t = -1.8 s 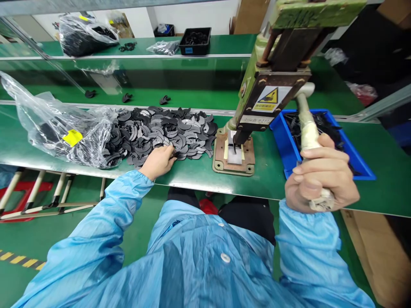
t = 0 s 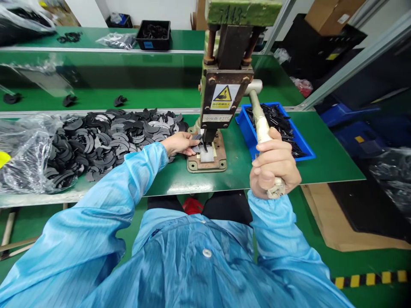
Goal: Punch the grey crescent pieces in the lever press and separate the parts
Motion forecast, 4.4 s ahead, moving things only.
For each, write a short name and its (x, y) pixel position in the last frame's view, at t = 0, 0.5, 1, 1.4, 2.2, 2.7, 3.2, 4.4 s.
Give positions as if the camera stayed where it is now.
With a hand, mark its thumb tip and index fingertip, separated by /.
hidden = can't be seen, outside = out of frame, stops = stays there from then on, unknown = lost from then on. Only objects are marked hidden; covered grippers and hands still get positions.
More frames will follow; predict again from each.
tape-wrapped press lever: (264, 134) (399, 25) (404, 37) stops
grey crescent piece: (198, 139) (187, 143) (174, 183) (177, 184) (197, 197) (169, 102) (175, 100) (175, 100)
black clip with crescent: (205, 146) (203, 143) (202, 176) (202, 182) (206, 188) (173, 100) (177, 98) (177, 98)
left hand: (202, 143)/(194, 144) (203, 141)/(197, 143) (202, 169)/(191, 172) (207, 172)/(193, 175) (205, 179)/(197, 176) (177, 103)/(173, 106) (167, 94)/(166, 92) (189, 172)/(188, 179)
right hand: (266, 173)/(257, 173) (376, 63)/outside (197, 176)/(202, 167) (200, 178)/(202, 173) (207, 186)/(207, 182) (237, 165)/(235, 160) (238, 164)/(231, 162) (293, 137)/(294, 135)

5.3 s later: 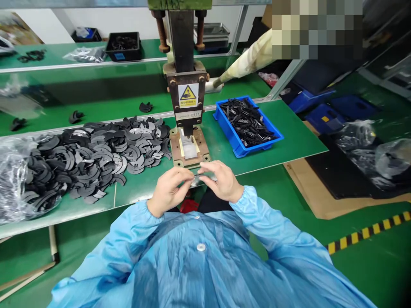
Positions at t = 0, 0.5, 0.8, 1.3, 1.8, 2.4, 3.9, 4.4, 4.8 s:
tape-wrapped press lever: (260, 53) (277, 43) (251, 106) (226, 122) (223, 120) (221, 120) (230, 123) stops
small black clip: (196, 176) (185, 141) stops
grey crescent piece: hidden hidden hidden hidden hidden (86, 186) (183, 140) stops
left hand: (192, 181)/(193, 180) (179, 143)/(183, 143) (182, 144)/(187, 143) (180, 160)/(183, 153) (89, 194)/(79, 187) (92, 187)/(89, 181) (188, 140)/(182, 139) stops
right hand: (202, 179)/(200, 163) (289, 28)/outside (241, 118)/(243, 114) (222, 155)/(229, 155) (222, 153)/(234, 152) (225, 153)/(232, 152) (225, 156)/(228, 155) (226, 154)/(229, 156) (229, 153)/(230, 156)

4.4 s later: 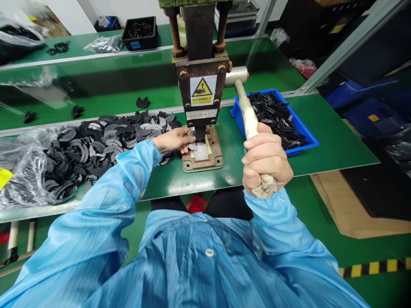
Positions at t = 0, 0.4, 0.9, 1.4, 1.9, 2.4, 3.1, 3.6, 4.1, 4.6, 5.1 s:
tape-wrapped press lever: (252, 128) (254, 128) (248, 128) (245, 125) (244, 124) (243, 128) (245, 128) (246, 128) (244, 124) outside outside
small black clip: (200, 142) (200, 142) (200, 142) (200, 142) (200, 142) (200, 142) (200, 142) (200, 142) (200, 142) (188, 160) (197, 180)
grey crescent piece: (193, 141) (194, 141) (198, 149) (194, 144) (194, 144) (194, 144) (194, 144) (194, 144) (194, 144) (183, 162) (191, 183)
grey crescent piece: hidden hidden hidden hidden (102, 176) (95, 163) (186, 140) (185, 140) (186, 141) (161, 165) (168, 187)
left hand: (200, 141)/(191, 140) (198, 141)/(192, 139) (202, 146)/(199, 143) (119, 188)/(115, 183) (103, 181)/(107, 171) (103, 166)/(103, 162) (192, 139)/(187, 142) (194, 139)/(184, 142) (193, 139)/(187, 143) (178, 159)/(172, 164) (191, 175)/(180, 181)
right hand: (244, 170)/(247, 171) (248, 169)/(249, 170) (244, 170)/(247, 169) (241, 172)/(255, 162) (243, 171)/(254, 165) (240, 169)/(252, 167) (242, 168)/(248, 167) (242, 167)/(250, 168) (255, 161)/(254, 155) (203, 159)/(207, 143) (192, 180)/(193, 176)

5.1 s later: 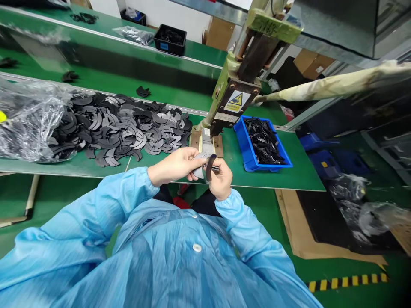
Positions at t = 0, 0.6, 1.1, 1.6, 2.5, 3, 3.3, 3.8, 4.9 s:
tape-wrapped press lever: (334, 86) (334, 86) (334, 86) (334, 86) (334, 86) (334, 86) (334, 86) (334, 86) (349, 91)
small black clip: (213, 167) (212, 167) (191, 122) (171, 96) stops
grey crescent piece: (209, 167) (209, 165) (189, 124) (171, 97) stops
grey crescent piece: (200, 162) (205, 167) (187, 125) (171, 97) stops
small black clip: hidden hidden hidden hidden hidden (259, 152) (262, 152) (210, 175) (208, 141)
left hand: (212, 160)/(199, 164) (208, 161)/(195, 166) (189, 118)/(184, 123) (185, 89)/(181, 87) (193, 164)/(188, 170) (192, 164)/(186, 170) (193, 164)/(190, 169) (208, 181)/(213, 170) (206, 142)/(206, 143)
right hand: (206, 167)/(206, 165) (208, 172)/(206, 171) (231, 161)/(231, 156) (232, 162)/(229, 161) (270, 160)/(268, 157) (261, 151)/(261, 151) (266, 155)/(264, 154) (218, 179)/(218, 173) (400, 74)/(342, 80)

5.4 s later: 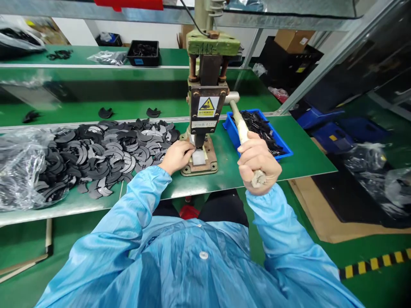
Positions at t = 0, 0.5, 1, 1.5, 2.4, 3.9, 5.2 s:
tape-wrapped press lever: (244, 135) (234, 134) (233, 133) (234, 134) (243, 137) (236, 134) (236, 134)
grey crescent piece: hidden hidden (138, 181) (156, 192) (191, 146) (195, 149) (195, 149)
left hand: (193, 150)/(195, 151) (146, 188)/(145, 181) (151, 192)/(149, 182) (156, 203)/(158, 200) (195, 144)/(188, 148) (158, 189)/(157, 183) (132, 200)/(124, 184)

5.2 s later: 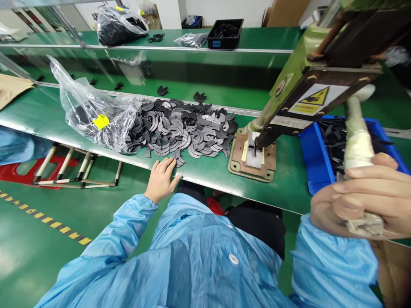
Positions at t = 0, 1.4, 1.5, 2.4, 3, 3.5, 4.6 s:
tape-wrapped press lever: (358, 152) (366, 157) (366, 156) outside hidden hidden hidden
small black clip: (256, 147) (256, 147) (256, 147) (255, 149) (258, 182) (256, 185) (231, 109)
grey crescent piece: (255, 150) (255, 150) (255, 150) (256, 150) (254, 182) (252, 185) (230, 110)
grey crescent piece: (173, 161) (246, 144) (246, 144) (246, 147) (243, 171) (243, 177) (226, 112)
left hand: (180, 176)/(177, 161) (249, 146)/(245, 146) (248, 145)/(244, 146) (252, 147)/(245, 147) (256, 178)/(238, 176) (260, 179)/(240, 177) (235, 103)/(231, 106)
right hand: (345, 203)/(343, 198) (352, 202)/(339, 203) (354, 202)/(341, 203) unknown

